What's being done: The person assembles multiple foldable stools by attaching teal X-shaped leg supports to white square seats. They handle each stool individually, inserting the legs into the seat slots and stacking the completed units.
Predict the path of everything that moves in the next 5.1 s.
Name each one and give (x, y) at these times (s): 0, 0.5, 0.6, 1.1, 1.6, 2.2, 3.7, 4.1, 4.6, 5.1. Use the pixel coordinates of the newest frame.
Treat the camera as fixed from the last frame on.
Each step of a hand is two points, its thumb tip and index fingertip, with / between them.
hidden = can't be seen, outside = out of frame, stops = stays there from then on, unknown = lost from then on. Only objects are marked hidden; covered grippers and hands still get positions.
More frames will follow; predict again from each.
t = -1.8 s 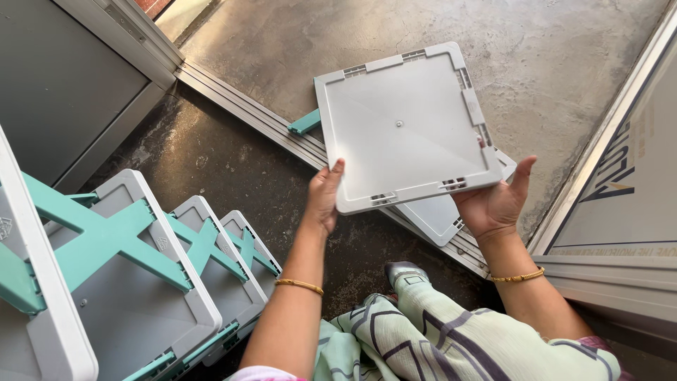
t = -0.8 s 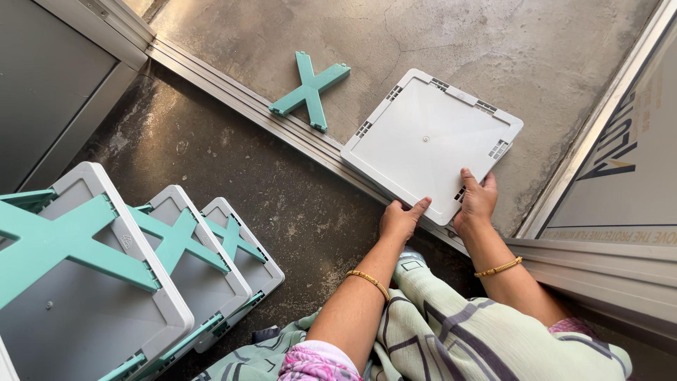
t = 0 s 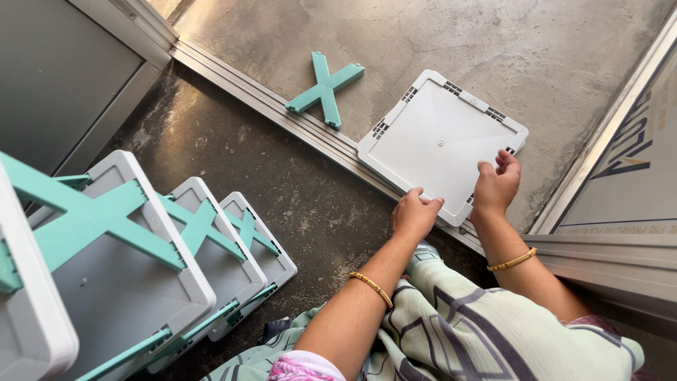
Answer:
teal X-shaped support: hidden hidden outside outside outside outside outside outside outside (301, 87)
left hand: (441, 199)/(419, 189) (322, 170)/(283, 128) (269, 213)/(213, 164) outside outside outside outside unknown
right hand: (482, 162)/(499, 151) (287, 145)/(281, 119) (215, 191)/(211, 161) outside outside outside outside unknown

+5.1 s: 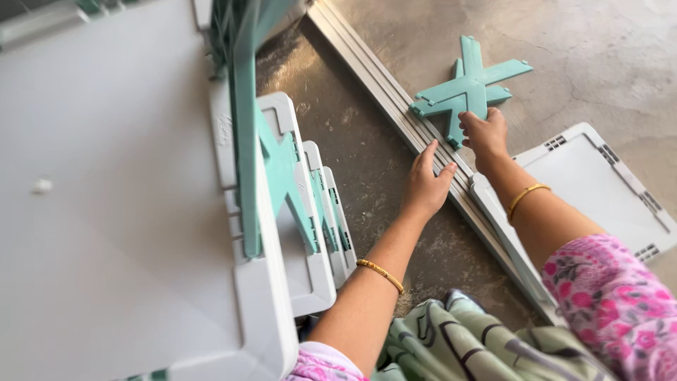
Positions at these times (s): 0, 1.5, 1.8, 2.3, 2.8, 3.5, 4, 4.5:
teal X-shaped support: (461, 104) (386, 132) (368, 146) (354, 157) (355, 159) (350, 171) (333, 186) (339, 184)
teal X-shaped support: (473, 81) (388, 131) (369, 145) (356, 156) (355, 157) (350, 170) (332, 187) (336, 186)
teal V-shaped piece: hidden (462, 104) (462, 104) (462, 104) (449, 101) (399, 130) (362, 142) hidden
left hand: (454, 162)/(434, 137) (375, 198)/(361, 182) (340, 205)/(324, 182) (343, 202)/(327, 177) (359, 184)/(339, 163) (343, 195)/(333, 180) (328, 212)/(317, 197) (334, 211)/(318, 188)
right hand: (463, 114)/(471, 116) (398, 166)/(412, 150) (382, 177)/(395, 162) (365, 187)/(379, 166) (446, 117)/(464, 93) (404, 148)/(407, 132) (370, 166)/(370, 140) (402, 170)/(400, 140)

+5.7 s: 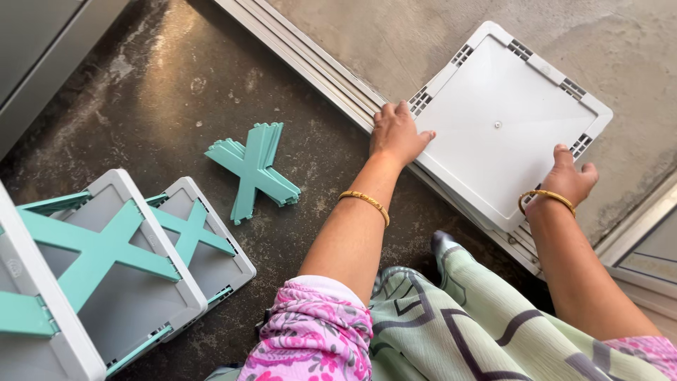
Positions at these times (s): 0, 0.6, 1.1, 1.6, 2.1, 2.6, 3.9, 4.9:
white square panel: (499, 125) (387, 157) (342, 175) (336, 172) (330, 172) (331, 179) (330, 190) (324, 193)
white square panel: (471, 212) (418, 232) (375, 249) (365, 243) (364, 241) (365, 246) (339, 259) (324, 278)
left hand: (433, 134)/(399, 104) (341, 204)/(325, 208) (297, 214)/(281, 215) (286, 210)/(272, 206) (293, 227)/(261, 208) (292, 226)/(265, 204) (292, 212)/(274, 187) (316, 249)/(293, 195)
right hand: (556, 147)/(576, 156) (442, 140)/(458, 108) (387, 173)/(405, 142) (383, 172)/(401, 142) (376, 175)/(401, 142) (375, 184)/(400, 150) (380, 205)/(398, 188) (338, 249)/(329, 215)

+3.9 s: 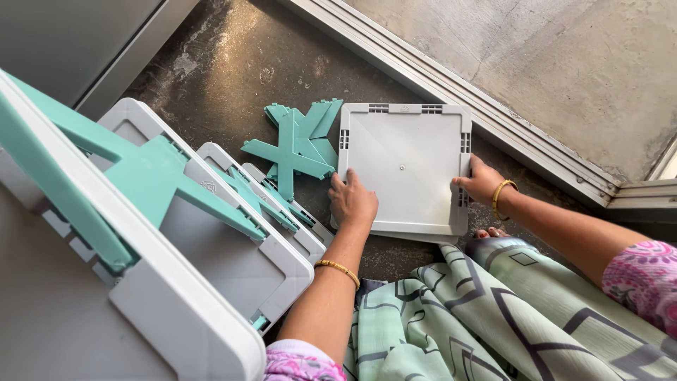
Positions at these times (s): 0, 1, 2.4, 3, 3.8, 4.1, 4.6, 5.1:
white square panel: (403, 168) (398, 172) (395, 192) (380, 204) (378, 221) (359, 243) stops
white square panel: (418, 238) (415, 253) (415, 253) (415, 253) (415, 253) (415, 253) hidden hidden
left hand: (369, 193)/(347, 172) (390, 234)/(362, 181) (396, 269)/(397, 228) (354, 233)/(322, 199) (354, 235)/(329, 194) (360, 258)/(346, 215) (312, 343)/(313, 306) outside/(102, 375)
right hand: (451, 180)/(463, 164) (450, 202)/(434, 172) (484, 296)/(472, 265) (440, 228)/(455, 209) (441, 226)/(455, 210) (430, 232)/(449, 206) (343, 340)/(333, 303) outside

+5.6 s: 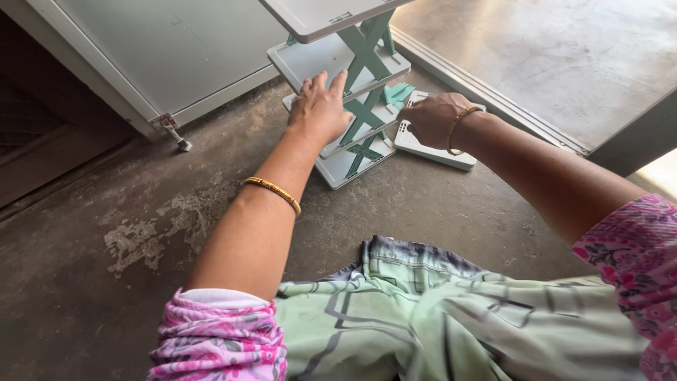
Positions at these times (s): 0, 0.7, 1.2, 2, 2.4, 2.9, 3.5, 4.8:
teal X-shaped support: hidden outside outside (422, 23) outside (396, 32) outside outside
white and teal tiered rack: (344, 79) (341, 59) (326, 55) (337, 77) (332, 67) (324, 0) outside outside
left hand: (350, 119)/(341, 71) (366, 60)/(350, 53) (273, 20)/(298, 29) (312, 11)/(278, 4) (382, 37)/(370, 40) (356, 40)/(346, 47) (328, 14)/(322, 24) outside
right hand: (409, 127)/(400, 123) (415, 42)/(412, 30) (437, 23)/(425, 22) (414, 20)/(419, 5) (404, 22)/(411, 8) (398, 33)/(406, 18) (372, 11)/(381, 5) outside

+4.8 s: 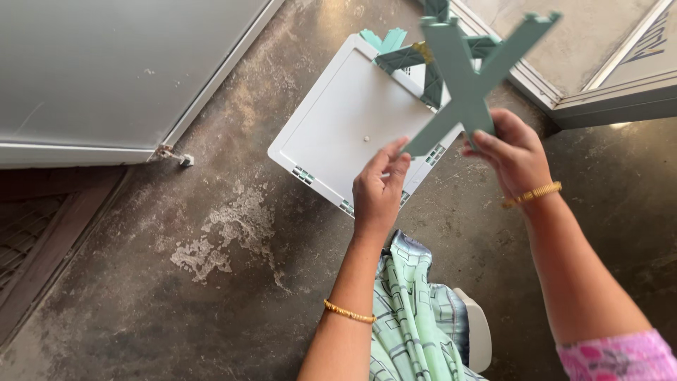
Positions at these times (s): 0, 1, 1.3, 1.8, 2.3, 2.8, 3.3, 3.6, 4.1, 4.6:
teal X-shaped support: (468, 97) (475, 79) (471, 73) (452, 52) (490, 28) (449, 40) (400, 54) (374, 57) (364, 65) (371, 58)
left hand: (409, 155)/(404, 139) (411, 145)/(410, 131) (412, 140)/(410, 125) (412, 112)/(408, 103) (468, 73)/(465, 69) (429, 69)/(428, 70) (381, 82)/(381, 79) (377, 82)/(355, 86) (377, 79)/(360, 82) (392, 62)/(379, 59)
right hand: (476, 134)/(473, 123) (487, 123)/(483, 112) (487, 118)/(484, 107) (468, 81)/(461, 75) (495, 54)/(489, 53) (460, 58)/(455, 52) (412, 81)/(413, 65) (387, 79)/(389, 66) (374, 83)/(378, 79) (386, 63)/(383, 55)

